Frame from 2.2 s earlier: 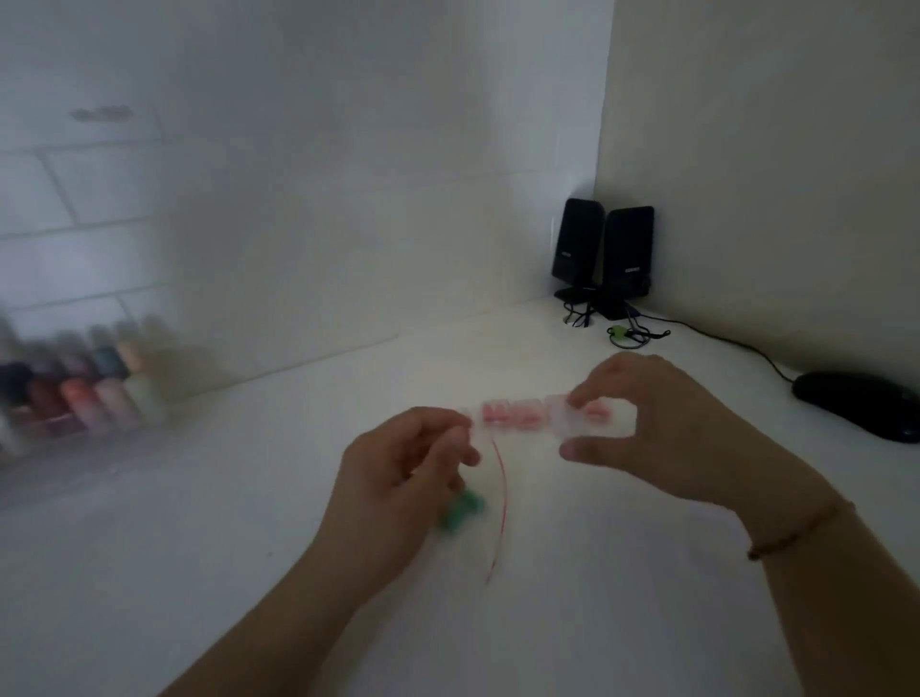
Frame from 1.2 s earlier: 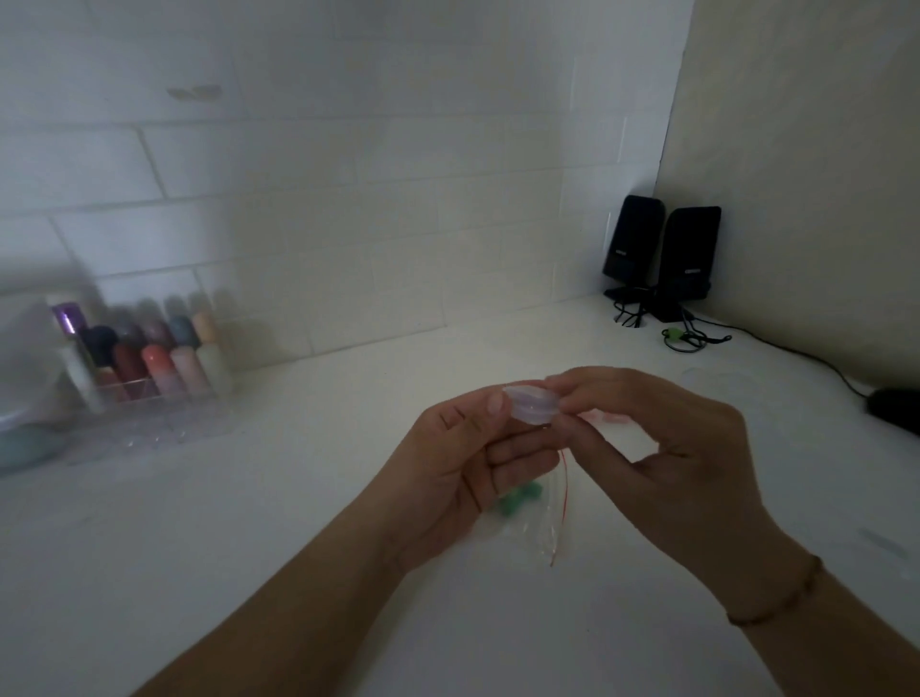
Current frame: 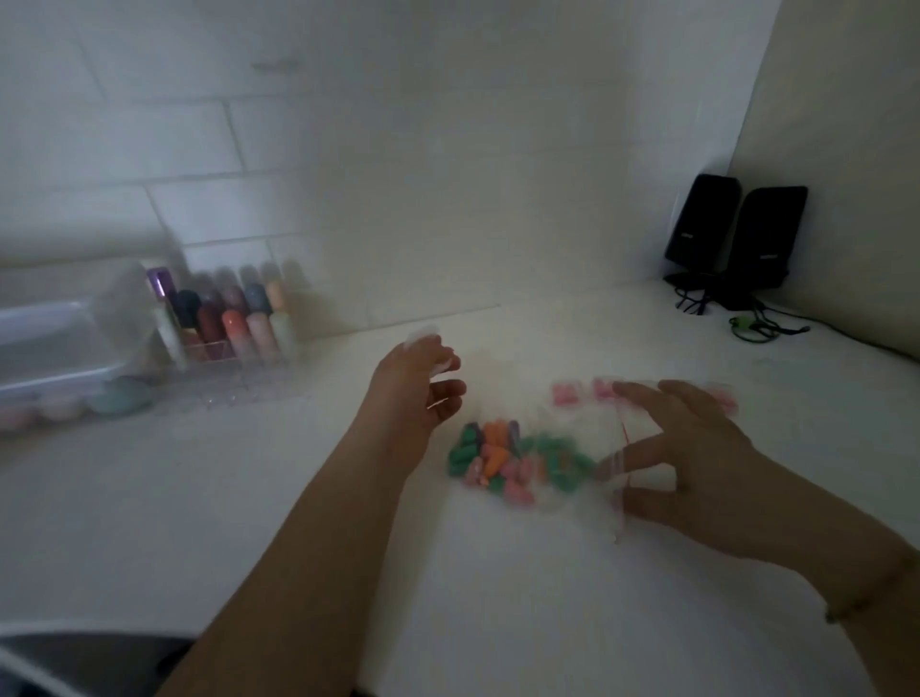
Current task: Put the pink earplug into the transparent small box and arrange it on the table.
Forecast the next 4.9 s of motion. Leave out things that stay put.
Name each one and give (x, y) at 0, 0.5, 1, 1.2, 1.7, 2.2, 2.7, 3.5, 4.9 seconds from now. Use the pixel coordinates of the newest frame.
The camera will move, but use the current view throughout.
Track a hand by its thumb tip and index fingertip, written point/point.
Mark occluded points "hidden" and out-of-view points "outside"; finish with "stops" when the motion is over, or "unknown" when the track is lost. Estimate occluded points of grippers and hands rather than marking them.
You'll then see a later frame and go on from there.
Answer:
small transparent hinged box: (427, 349) (460, 364) (476, 377) (471, 368) (551, 384) (562, 393) (507, 372) (504, 373) (565, 402)
clear zip bag of colorful earplugs: (529, 463) (523, 473) (530, 468) (567, 475) (567, 475) (567, 475) (565, 478) (547, 477) (592, 494)
pink foam earplug: hidden hidden hidden (632, 455) (595, 398) (556, 411) (503, 383) (499, 383) (555, 419)
left hand: (447, 351)/(448, 342) (488, 388)/(489, 357) (487, 359)/(488, 369) (478, 344)/(485, 358) (550, 351)/(588, 377) (558, 363)/(597, 409) (500, 332)/(538, 363) (494, 335)/(531, 366) (558, 360)/(611, 407)
right hand: (600, 501)/(586, 482) (538, 503)/(537, 472) (559, 491)/(565, 473) (618, 473)/(629, 460) (584, 423)/(596, 399) (565, 428)/(549, 405) (599, 506)/(595, 505) (562, 478)/(562, 473) (603, 422)/(581, 416)

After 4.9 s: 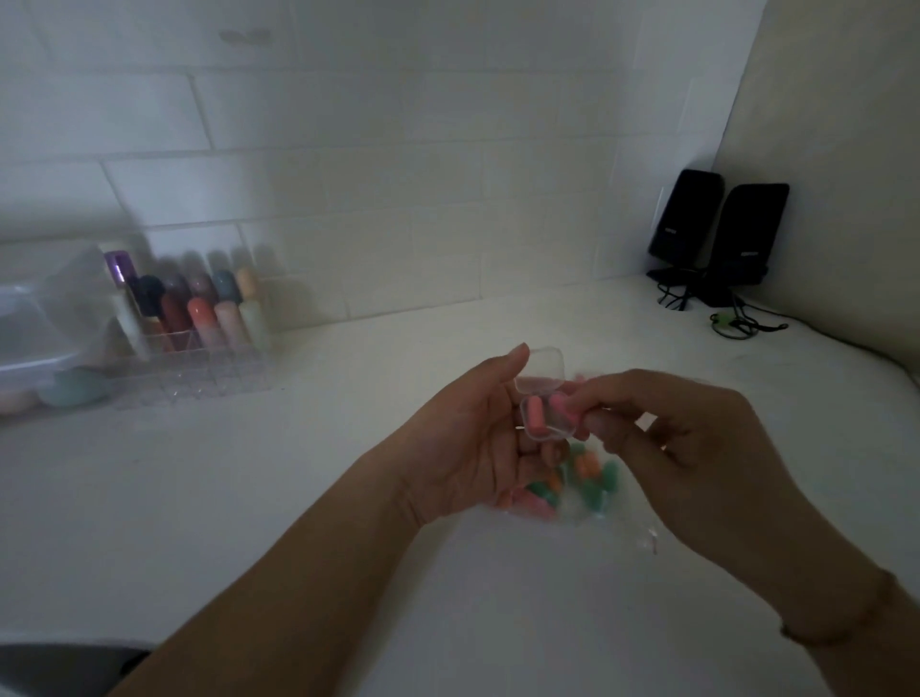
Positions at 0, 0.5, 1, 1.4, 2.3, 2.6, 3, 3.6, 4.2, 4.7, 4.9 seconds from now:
small transparent hinged box: (545, 398) (549, 411) (577, 408) (588, 416) (733, 402) stops
small transparent hinged box: hidden hidden hidden hidden hidden hidden hidden (659, 364) (611, 380) (612, 378) (603, 386)
clear zip bag of colorful earplugs: (566, 486) (566, 486) (566, 486) (566, 486) (566, 486) (566, 486) (590, 483) (561, 483) stops
pink foam earplug: (535, 415) (540, 421) (568, 410) (578, 416) (729, 403) stops
pink foam earplug: (562, 408) (560, 422) (585, 408) (599, 416) (745, 409) stops
left hand: (539, 354)/(592, 403) (539, 351)/(604, 404) (587, 415)/(555, 294) (599, 440)/(601, 385) (750, 401)/(739, 385) (756, 407)/(723, 351) (646, 584)/(655, 429) (609, 314)/(621, 360) (606, 364)/(655, 368) (609, 367)/(653, 382) (600, 401)/(638, 403)
right hand: (584, 418)/(562, 413) (573, 426)/(556, 404) (589, 404)/(580, 405) (597, 410)/(594, 410) (880, 388)/(861, 361) (766, 434)/(771, 404) (759, 448)/(762, 432) (660, 395)/(666, 343) (644, 386)/(644, 386) (653, 373)/(644, 385) (651, 372)/(626, 348)

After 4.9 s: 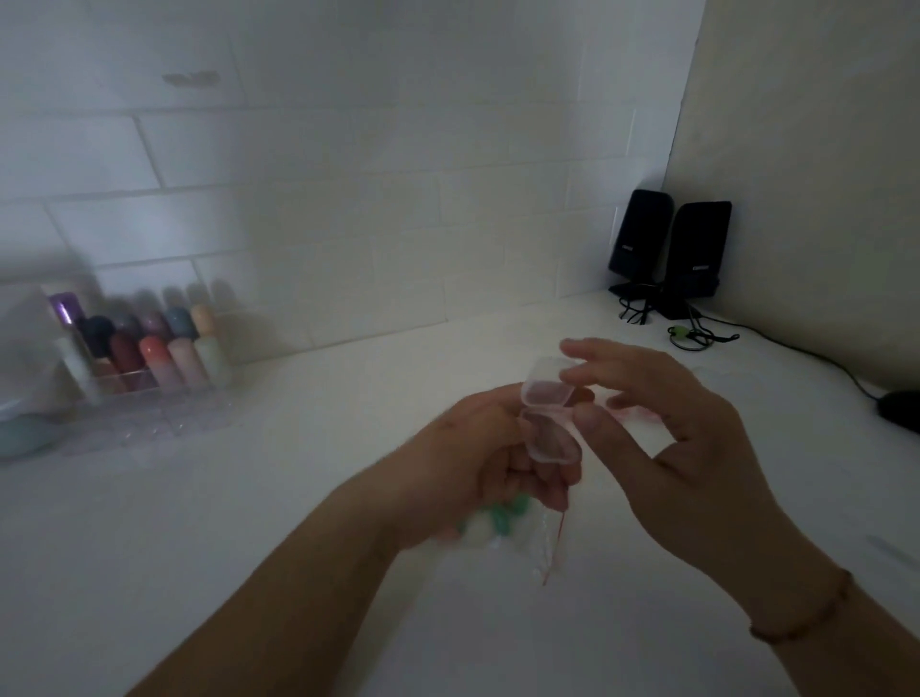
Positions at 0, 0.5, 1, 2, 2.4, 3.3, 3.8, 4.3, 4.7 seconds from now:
small transparent hinged box: (548, 412) (375, 385) (389, 398) (384, 383) (385, 383) (399, 399) (401, 401) (456, 403) (493, 415)
clear zip bag of colorful earplugs: (493, 520) (460, 498) (439, 500) (457, 476) (457, 487) (457, 484) (462, 502) (457, 525) (457, 525)
pink foam earplug: hidden hidden hidden hidden hidden hidden (545, 524) (519, 407) (483, 442)
left hand: (544, 428)/(582, 428) (389, 372)/(395, 380) (411, 439)/(405, 381) (411, 439)/(404, 375) (411, 448)/(408, 373) (413, 455)/(415, 405) (403, 448)/(413, 400) (456, 371)/(481, 393) (461, 387)/(516, 413)
right hand: (586, 398)/(563, 375) (528, 516)/(500, 508) (481, 538)/(461, 531) (468, 499)/(435, 477) (462, 507)/(470, 462) (460, 493)/(473, 484) (550, 536)/(544, 520) (507, 433)/(502, 414) (467, 458)/(481, 441)

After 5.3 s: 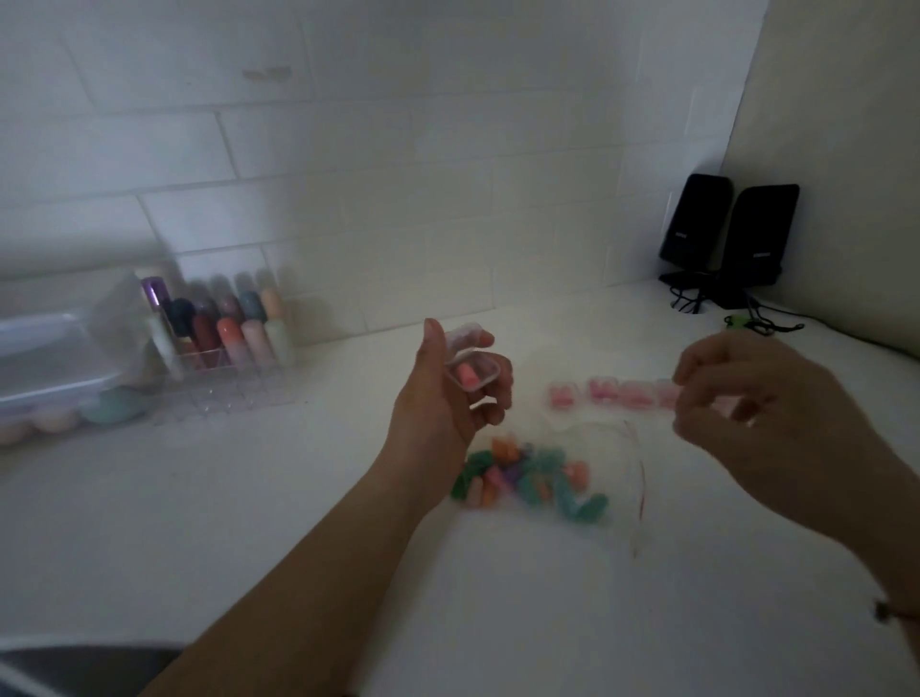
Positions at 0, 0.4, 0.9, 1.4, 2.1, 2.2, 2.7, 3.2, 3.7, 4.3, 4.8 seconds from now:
small transparent hinged box: (469, 359) (453, 365) (455, 369) (463, 371) (535, 399) (539, 404) (549, 409) (577, 413) (573, 408) (571, 407) (566, 419)
clear zip bag of colorful earplugs: (540, 480) (531, 482) (511, 481) (527, 476) (575, 498) stops
pink foam earplug: (467, 375) (453, 380) (457, 384) (464, 388) (526, 416) (530, 419) (542, 419) (568, 417) (560, 422) (558, 422) (557, 440)
pink foam earplug: hidden hidden hidden hidden (557, 412) (549, 416) (560, 415) (586, 413) (577, 413) (576, 415) (576, 429)
left hand: (439, 315)/(490, 348) (421, 327)/(470, 353) (426, 331)/(477, 357) (437, 332)/(486, 361) (505, 347)/(568, 389) (529, 347)/(581, 389) (564, 414)/(559, 356) (564, 392)/(582, 387) (540, 372)/(583, 403) (541, 367)/(580, 398) (532, 360)/(577, 403)
right hand: (665, 416)/(679, 433) (558, 484)/(542, 487) (528, 478)/(481, 454) (547, 496)/(521, 465) (561, 431)/(565, 411) (550, 436)/(550, 421) (630, 377)/(614, 377) (571, 412)/(582, 397) (589, 414)/(596, 406) (570, 432)/(561, 414) (565, 445)/(558, 426)

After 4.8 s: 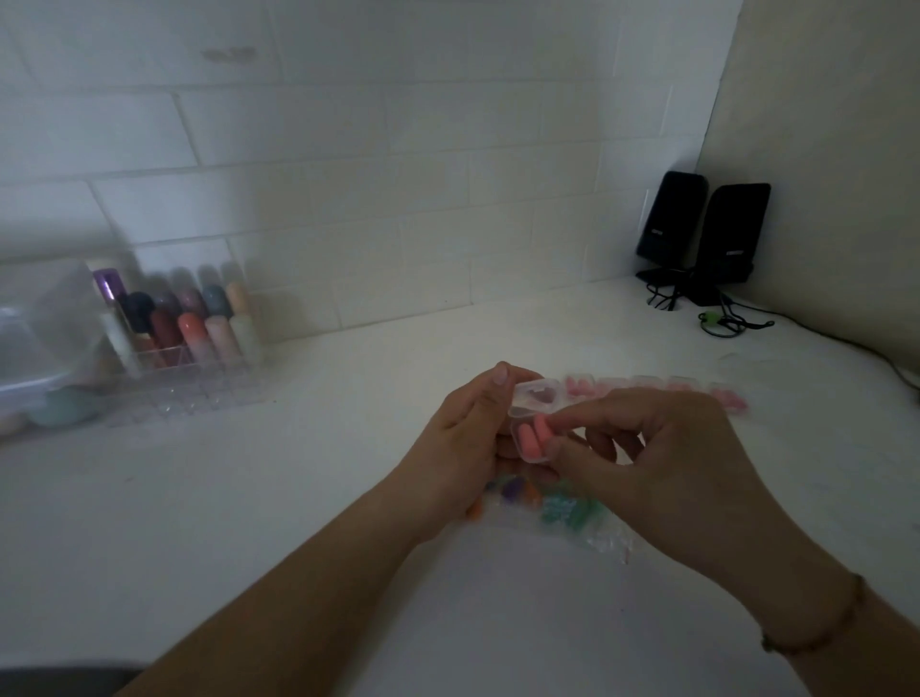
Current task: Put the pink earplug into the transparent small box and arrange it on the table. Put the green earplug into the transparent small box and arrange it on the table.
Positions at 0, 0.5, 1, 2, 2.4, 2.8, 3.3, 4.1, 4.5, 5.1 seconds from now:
small transparent hinged box: (536, 420) (538, 420) (538, 419) (625, 351) (614, 419) (582, 426) (560, 420) stops
small transparent hinged box: hidden hidden hidden hidden hidden hidden hidden hidden (839, 535) (565, 336)
clear zip bag of colorful earplugs: (546, 506) (546, 506) (546, 506) (546, 506) (554, 480) (542, 494) (541, 486) stops
pink foam earplug: (528, 441) (526, 440) (530, 439) (616, 354) (609, 420) (575, 427) (553, 420) stops
pink foam earplug: (545, 431) (545, 434) (553, 429) (634, 352) (606, 398) (587, 428) (566, 420) stops
left hand: (505, 357)/(551, 401) (506, 360)/(554, 400) (511, 361)/(561, 401) (578, 447)/(562, 359) (547, 538)/(563, 423) (515, 520)/(556, 437) (530, 461)/(531, 410) (824, 573)/(822, 497) (880, 562)/(867, 486) (577, 368)/(564, 306)
right hand: (537, 445)/(530, 426) (555, 426)/(557, 446) (569, 419)/(559, 433) (630, 341)/(614, 340) (606, 407)/(627, 422) (595, 434)/(573, 416) (863, 311)/(864, 302) outside outside/(914, 451) (585, 347)/(575, 334)

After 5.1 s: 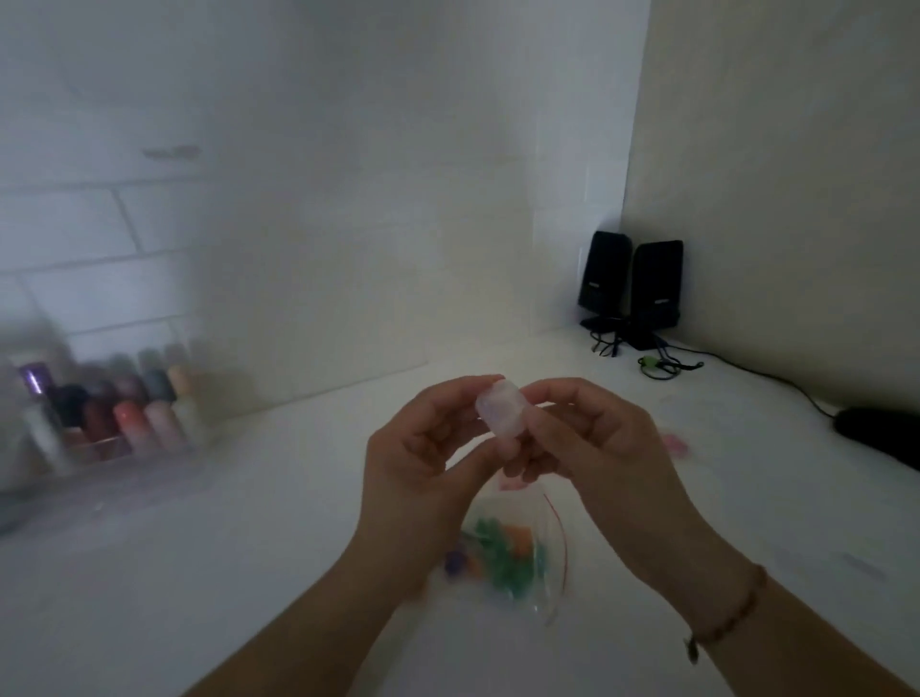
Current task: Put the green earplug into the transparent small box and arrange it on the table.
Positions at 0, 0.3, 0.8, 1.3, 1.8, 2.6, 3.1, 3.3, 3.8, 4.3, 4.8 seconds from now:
small transparent hinged box: (503, 408) (503, 423) (510, 431) (520, 448) (402, 426) (495, 469) (495, 473) (484, 459) (459, 441) (466, 444) (494, 469)
clear zip bag of colorful earplugs: (492, 555) (492, 555) (492, 555) (492, 555) (467, 556) (478, 574) (478, 574) (478, 574) (465, 562) (475, 562) (475, 562)
green foam earplug: hidden hidden hidden hidden hidden (497, 481) (492, 501) (488, 475) (466, 456) (460, 463) (486, 491)
green foam earplug: hidden hidden hidden hidden hidden hidden hidden hidden hidden (559, 470) (509, 474)
left hand: (516, 439)/(498, 381) (520, 452)/(496, 402) (527, 458)/(503, 423) (533, 506)/(529, 408) (412, 408)/(432, 397) (495, 448)/(522, 448) (501, 450)/(535, 453) (483, 443)/(517, 434) (442, 423)/(486, 414) (446, 427)/(492, 416) (491, 449)/(529, 441)
right hand: (523, 416)/(513, 405) (532, 450)/(532, 449) (534, 451)/(539, 455) (534, 447)/(525, 437) (527, 539)/(524, 528) (508, 495)/(487, 474) (498, 511)/(466, 490) (561, 439)/(564, 455) (489, 583)/(525, 566) (568, 468)/(560, 477) (523, 488)/(507, 468)

